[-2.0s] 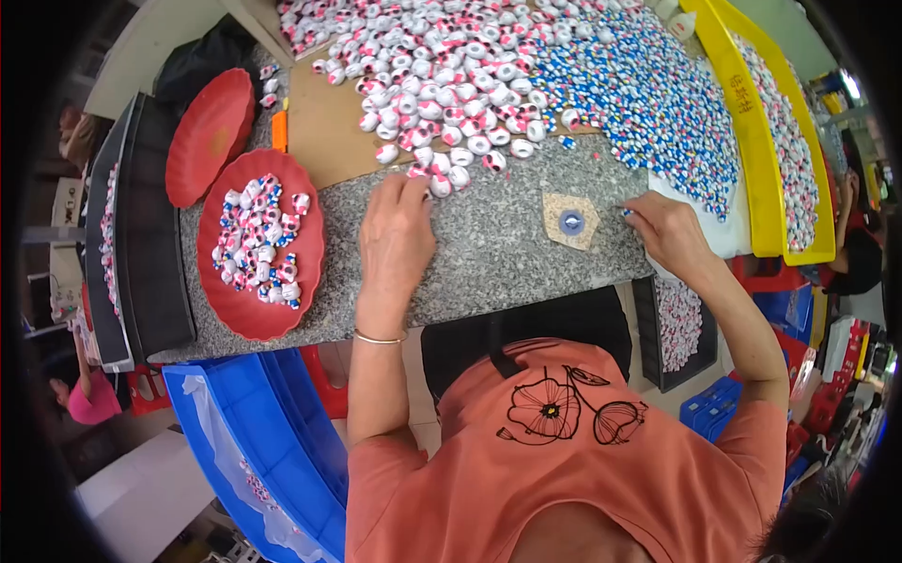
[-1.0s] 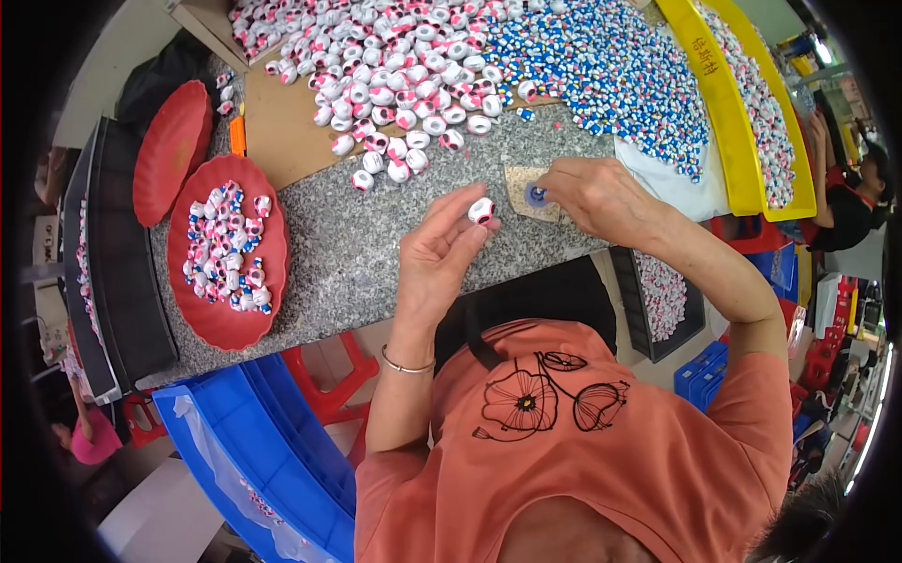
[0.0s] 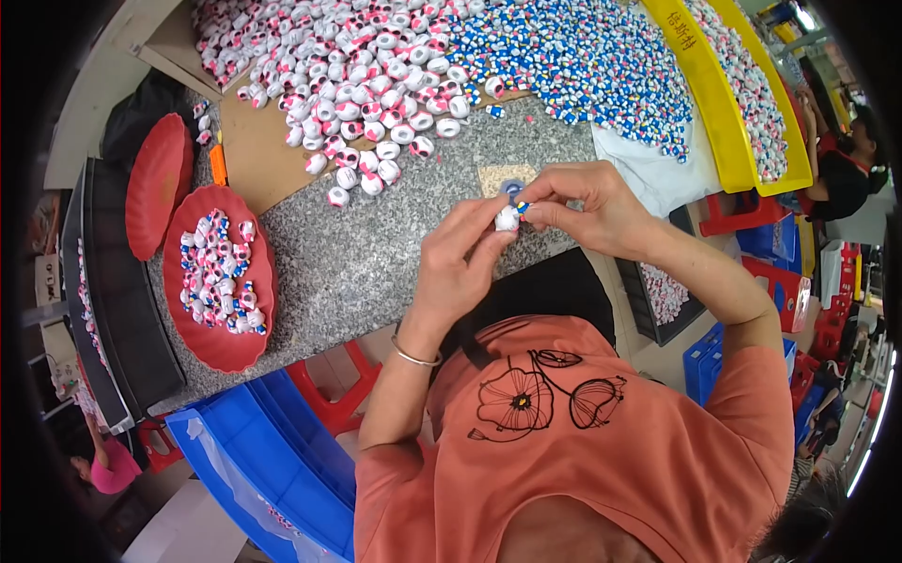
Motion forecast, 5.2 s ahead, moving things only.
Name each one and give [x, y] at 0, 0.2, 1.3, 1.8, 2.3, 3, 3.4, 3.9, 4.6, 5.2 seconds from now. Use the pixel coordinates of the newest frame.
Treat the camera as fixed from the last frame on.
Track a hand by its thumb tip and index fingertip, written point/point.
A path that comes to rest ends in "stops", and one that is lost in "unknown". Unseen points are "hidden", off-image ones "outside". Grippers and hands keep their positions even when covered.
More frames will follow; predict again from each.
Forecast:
small blue toy body: [521, 208] [510, 223] hidden hidden hidden hidden hidden hidden hidden hidden
white and pink toy head: [447, 127] [447, 127] [447, 127] [452, 161] [458, 200] [456, 223] [485, 214] [507, 239] hidden hidden
small blue toy body: hidden hidden hidden [562, 160] [561, 153] [511, 193] [516, 193] [520, 233] hidden hidden
white and pink toy head: [402, 134] [402, 134] [402, 134] [402, 134] [402, 134] [402, 134] [402, 134] [402, 134] [402, 134] [432, 175]
left hand: [506, 232]/[506, 197] [492, 229]/[510, 208] [281, 259]/[254, 235] [453, 142]/[459, 137] [460, 222]/[459, 175] [465, 244]/[451, 205] [490, 228]/[479, 199] [506, 244]/[521, 220] [340, 223]/[326, 204] [435, 191]/[432, 169]
right hand: [530, 214]/[518, 199] [519, 232]/[506, 220] [527, 124]/[525, 111] [577, 161]/[565, 158] [567, 156]/[559, 144] [543, 195]/[519, 187] [529, 198]/[519, 189] [527, 238]/[518, 234] [581, 139]/[565, 128] [582, 168]/[572, 158]

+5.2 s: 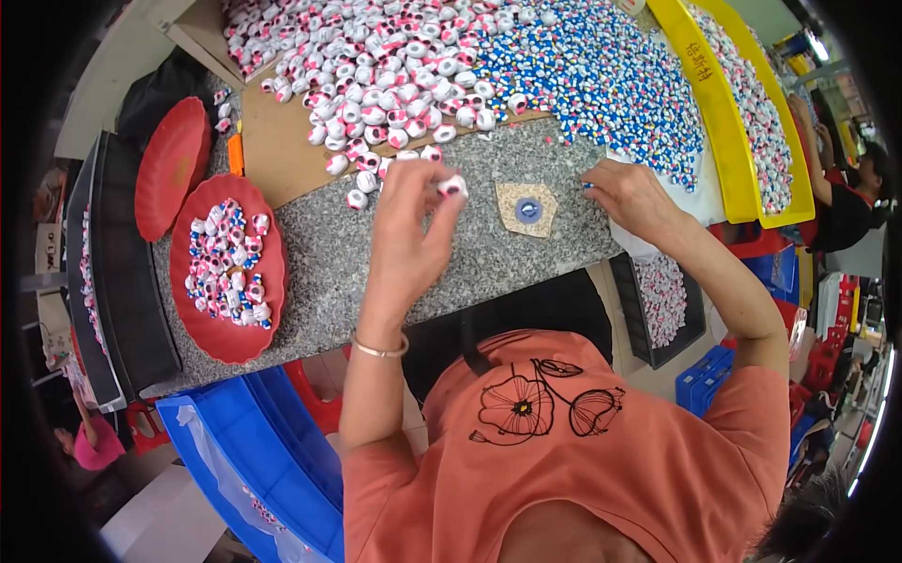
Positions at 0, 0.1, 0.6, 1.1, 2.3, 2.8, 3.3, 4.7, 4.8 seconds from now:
white and pink toy head: [452, 187] [443, 222] [453, 266] [504, 234] [248, 277] hidden hidden hidden hidden
small blue toy body: [588, 186] [579, 189] [526, 211] [533, 213] [249, 264] hidden hidden hidden hidden
white and pink toy head: [391, 189] [391, 189] [391, 189] [391, 189] [391, 189] [423, 210] [459, 233] [453, 252] [456, 250]
left hand: [453, 203]/[453, 182] [450, 234]/[442, 206] [447, 275]/[450, 236] [510, 251]/[500, 218] [254, 281]/[237, 254] [410, 202]/[404, 180] [456, 245]/[460, 208] [455, 265]/[455, 234] [458, 265]/[456, 232]
right hand: [594, 191]/[585, 181] [594, 192]/[589, 184] [555, 212]/[550, 210] [545, 220]/[536, 208] [579, 148]/[562, 142] [592, 186]/[580, 177] [593, 187]/[581, 176] [553, 211]/[549, 209] [554, 212]/[550, 210]

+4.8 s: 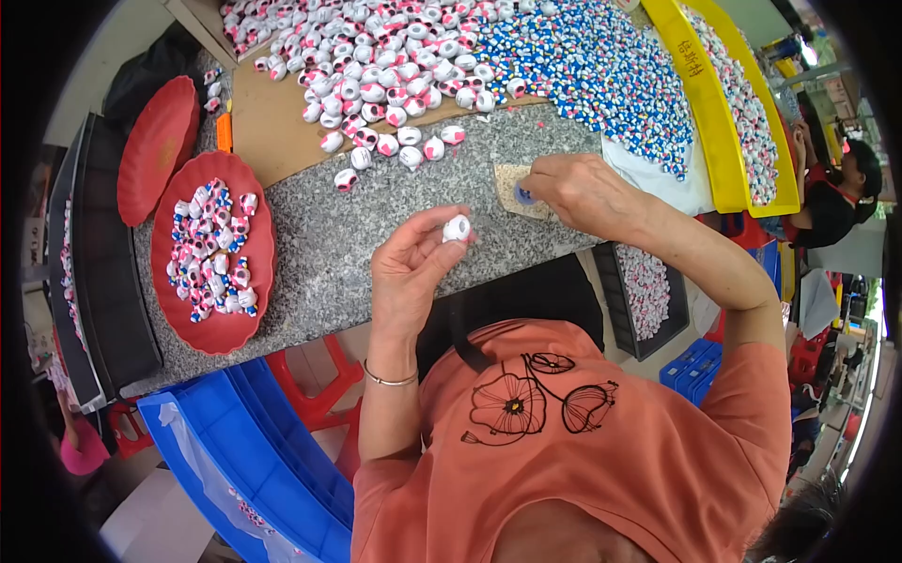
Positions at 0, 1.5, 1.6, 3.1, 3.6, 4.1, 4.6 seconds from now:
white and pink toy head: [457, 228] [220, 261] [211, 262] hidden hidden hidden hidden
white and pink toy head: [345, 180] [345, 180] [345, 180] [473, 217] [474, 218] [465, 217] [509, 214]
small blue toy body: hidden hidden hidden hidden [576, 171] [523, 194] [531, 202]
left hand: [457, 244]/[455, 211] [229, 262]/[211, 242] [217, 265]/[197, 246] [470, 232]/[468, 190] [470, 233]/[468, 196] [473, 236]/[461, 202] [510, 231]/[505, 200]
right hand: [551, 195]/[548, 192] [557, 106]/[548, 94] [553, 102]/[542, 89] [587, 168]/[572, 157] [581, 173]/[577, 164] [548, 195]/[534, 188] [542, 202]/[532, 198]

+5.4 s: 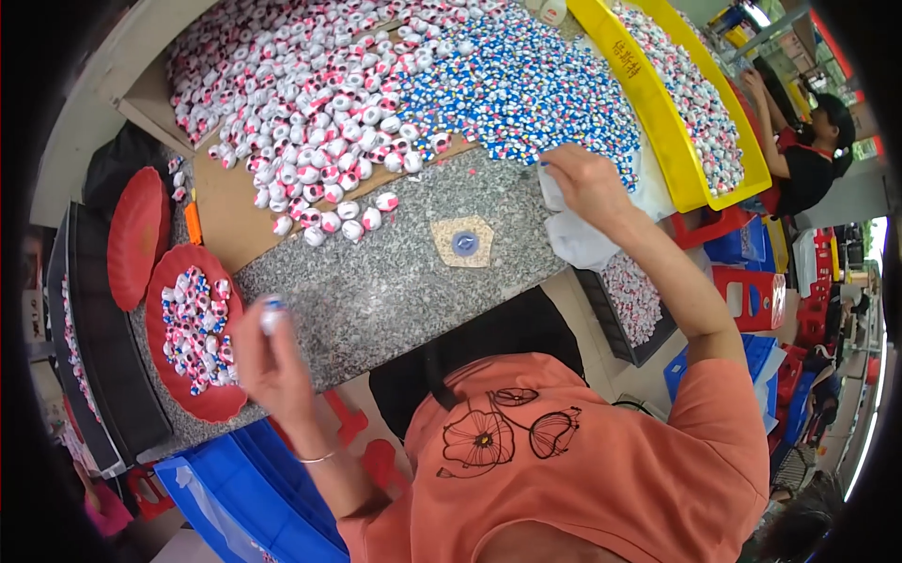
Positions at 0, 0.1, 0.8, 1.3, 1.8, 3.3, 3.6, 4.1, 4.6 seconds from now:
white and pink toy head: [272, 321] [207, 346] hidden hidden hidden hidden hidden hidden hidden
small blue toy body: [275, 304] [204, 333] hidden hidden hidden hidden hidden hidden hidden
white and pink toy head: [352, 229] [352, 229] [375, 272] [393, 303] [415, 282] [222, 334] hidden hidden hidden
small blue toy body: hidden hidden [543, 173] [513, 211] [460, 244] [219, 321] hidden hidden hidden
white and pink toy head: [371, 218] [371, 218] [371, 218] [371, 218] [371, 218] [371, 218] [371, 218] [379, 249] [409, 293]
small blue toy body: hidden hidden hidden hidden hidden [526, 172] [521, 173] [516, 216] [465, 242]
left hand: [283, 319]/[275, 302] [217, 341]/[200, 327] [366, 238]/[365, 222] [404, 317]/[392, 284] [426, 297]/[410, 269] [232, 333]/[216, 315] [325, 269]/[314, 258] [389, 258]/[377, 229] [422, 308]/[405, 275]
right hand: [546, 171]/[543, 164] [550, 168]/[551, 161] [551, 178]/[543, 171] [524, 217]/[516, 210] [495, 244]/[471, 239] [530, 181]/[526, 167] [537, 180]/[524, 173] [521, 220]/[514, 211] [484, 239]/[475, 235]

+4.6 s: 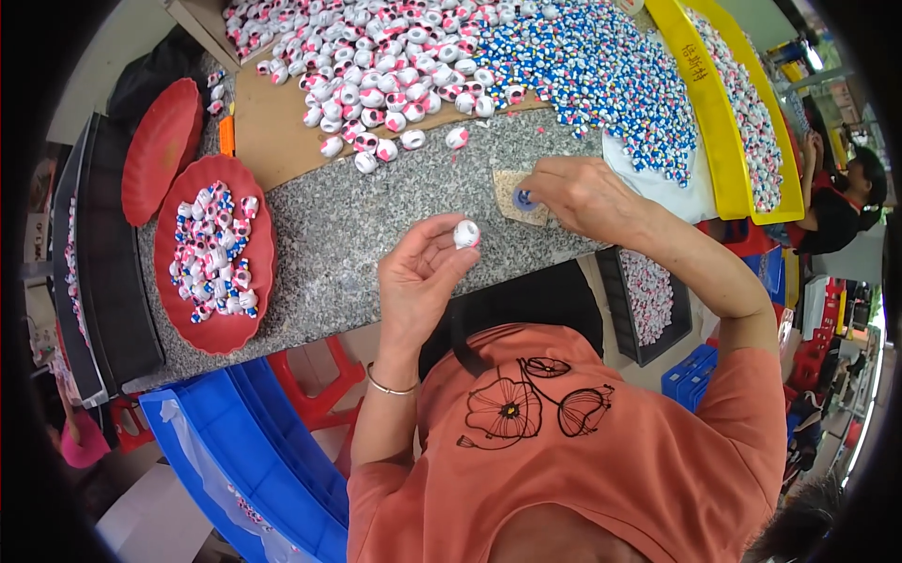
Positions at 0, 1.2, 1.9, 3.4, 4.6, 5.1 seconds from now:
white and pink toy head: [467, 235] [290, 234] hidden hidden hidden hidden
small blue toy body: [524, 197] [293, 216] hidden hidden hidden hidden
white and pink toy head: [457, 137] [457, 137] [455, 145] [500, 220] [343, 228] hidden
small blue toy body: hidden hidden [568, 175] [529, 200] [356, 216] hidden
left hand: [473, 255]/[460, 218] [308, 234]/[297, 211] [454, 160]/[457, 135] [508, 235]/[497, 207] [356, 234]/[348, 209] [338, 207]/[325, 192]
right hand: [543, 198]/[536, 192] [575, 135]/[570, 123] [582, 181]/[568, 168] [541, 204]/[534, 195] [621, 168]/[616, 158] [633, 178]/[630, 163]

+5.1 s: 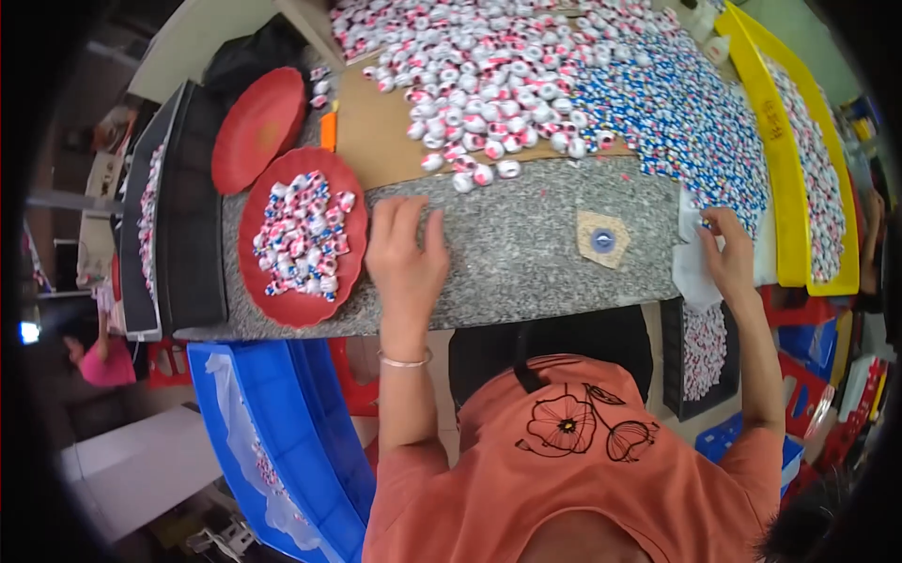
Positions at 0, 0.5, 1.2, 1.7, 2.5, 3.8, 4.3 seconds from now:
white and pink toy head: [464, 165] [462, 218] [545, 268] [541, 259] [595, 269] hidden hidden
small blue toy body: [706, 224] [647, 238] [621, 243] [597, 240] [607, 260] hidden hidden
white and pink toy head: [462, 182] [462, 182] [462, 182] [462, 182] [462, 182] [468, 219] [517, 266]
left hand: [431, 218]/[421, 202] [476, 229]/[475, 206] [542, 282]/[545, 247] [544, 277]/[540, 241] [587, 279]/[595, 250] [474, 228]/[471, 209] [515, 281]/[521, 245]
right hand: [703, 233]/[702, 219] [658, 242]/[648, 233] [633, 250]/[629, 237] [619, 244]/[608, 235] [611, 268]/[602, 257] [654, 228]/[652, 215] [653, 237]/[645, 226]

